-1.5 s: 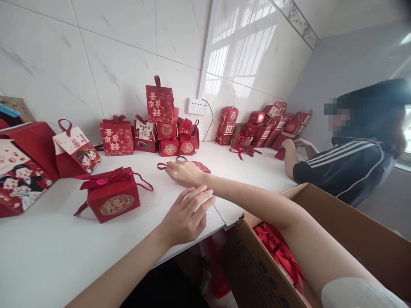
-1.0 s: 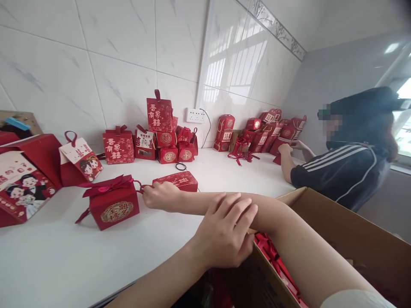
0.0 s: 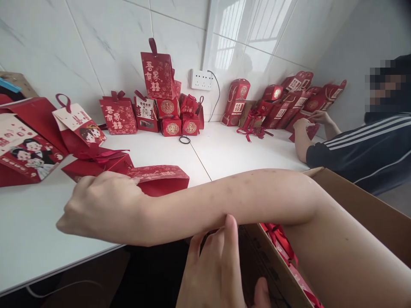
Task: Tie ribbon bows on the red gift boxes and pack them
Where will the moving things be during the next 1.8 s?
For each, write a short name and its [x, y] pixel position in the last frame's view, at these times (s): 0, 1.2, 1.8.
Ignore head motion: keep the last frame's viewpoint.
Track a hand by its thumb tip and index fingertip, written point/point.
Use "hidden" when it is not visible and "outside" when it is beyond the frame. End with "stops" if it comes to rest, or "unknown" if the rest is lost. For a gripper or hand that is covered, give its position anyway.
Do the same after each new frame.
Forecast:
left hand: [249, 265]/[230, 217] [252, 249]/[260, 222] [243, 214]/[265, 223]
right hand: [92, 197]/[101, 213] [97, 189]/[99, 209] [123, 142]/[114, 148]

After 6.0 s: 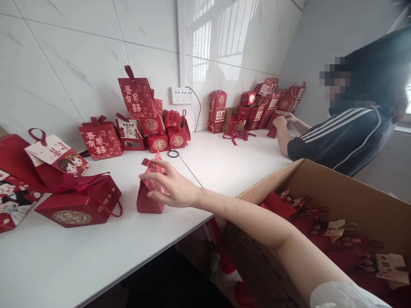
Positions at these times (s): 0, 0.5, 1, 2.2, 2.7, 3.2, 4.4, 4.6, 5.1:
red triangular gift box with gold characters: [152, 189] [154, 189] [139, 182] [139, 182] [139, 182] hidden [164, 187] stops
right hand: [147, 196]/[140, 179] [161, 183]/[153, 169] [158, 227]/[127, 209] [162, 219]/[137, 200] [170, 171]/[174, 164] unknown

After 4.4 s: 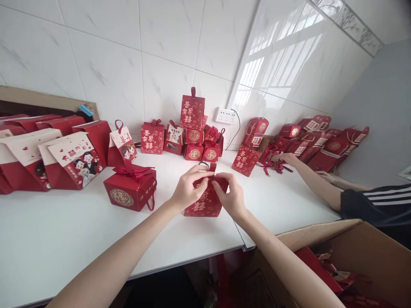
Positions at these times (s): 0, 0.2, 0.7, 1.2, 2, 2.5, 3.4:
red triangular gift box with gold characters: [204, 197] [205, 197] [205, 197] [209, 196] [220, 193] [237, 187] [239, 205]
left hand: [207, 178]/[216, 176] [206, 178]/[215, 173] [208, 177]/[215, 173] [205, 180]/[202, 165] [208, 183]/[209, 183] [208, 195]/[215, 172] [216, 193]/[219, 194]
right hand: [215, 181]/[215, 177] [217, 179]/[214, 176] [217, 179]/[214, 177] [222, 173]/[220, 175] [239, 171]/[235, 164] [265, 173]/[255, 170] [252, 200]/[245, 202]

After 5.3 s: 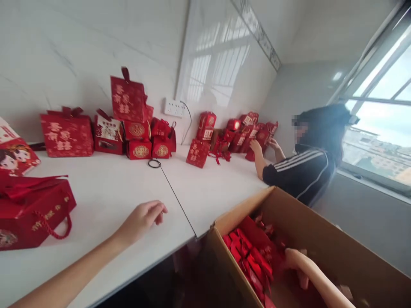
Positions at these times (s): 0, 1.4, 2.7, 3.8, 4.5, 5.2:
red triangular gift box with gold characters: [198, 153] [144, 203] [136, 215] [136, 218] [136, 218] [139, 214]
left hand: [165, 204]/[165, 216] [137, 188]/[132, 173] [148, 185]/[150, 181] [144, 188]/[153, 182] [142, 191]/[153, 181] [141, 192]/[139, 166]

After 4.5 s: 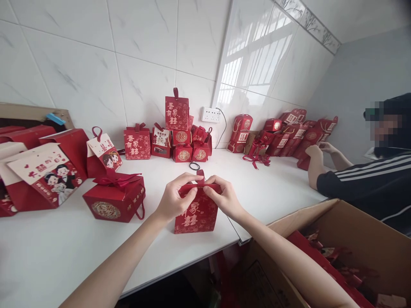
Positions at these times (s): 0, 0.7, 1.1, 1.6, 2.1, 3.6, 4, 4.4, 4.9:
red triangular gift box with gold characters: [196, 209] [198, 206] [224, 183] [221, 198] [365, 247] hidden hidden hidden hidden
red gift box with ribbon bow and gold medallion: [115, 198] [115, 198] [115, 198] [115, 198] [115, 198] [115, 198] [115, 198] [156, 185] [165, 205]
left hand: [196, 187]/[204, 180] [195, 188]/[192, 166] [211, 202]/[201, 175] [205, 192]/[204, 181] [212, 200]/[210, 205] [210, 208]/[210, 215] [187, 219]/[194, 217] [158, 204]/[154, 191] [152, 189]/[157, 190]
right hand: [204, 187]/[205, 190] [209, 182]/[208, 185] [245, 168]/[243, 170] [229, 196]/[225, 196] [399, 245]/[398, 249] unknown

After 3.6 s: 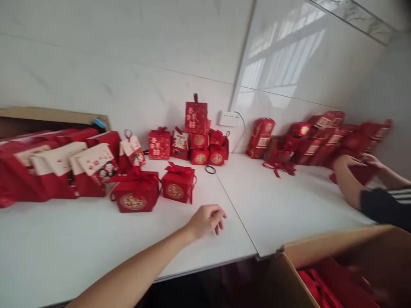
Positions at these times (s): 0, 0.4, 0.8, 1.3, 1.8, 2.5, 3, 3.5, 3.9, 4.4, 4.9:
red gift box with ribbon bow and gold medallion: [178, 184] [178, 184] [177, 184] [185, 204] [185, 209] [187, 217] [194, 214] [195, 214] [190, 222] stops
left hand: [225, 213]/[225, 220] [202, 221]/[208, 220] [175, 203]/[173, 190] [171, 188]/[175, 189] [172, 188]/[173, 179] [189, 197]/[185, 202] [192, 201]/[189, 205] [192, 201]/[189, 205] [193, 201]/[189, 207] [193, 202]/[190, 204] [179, 195]/[172, 206]

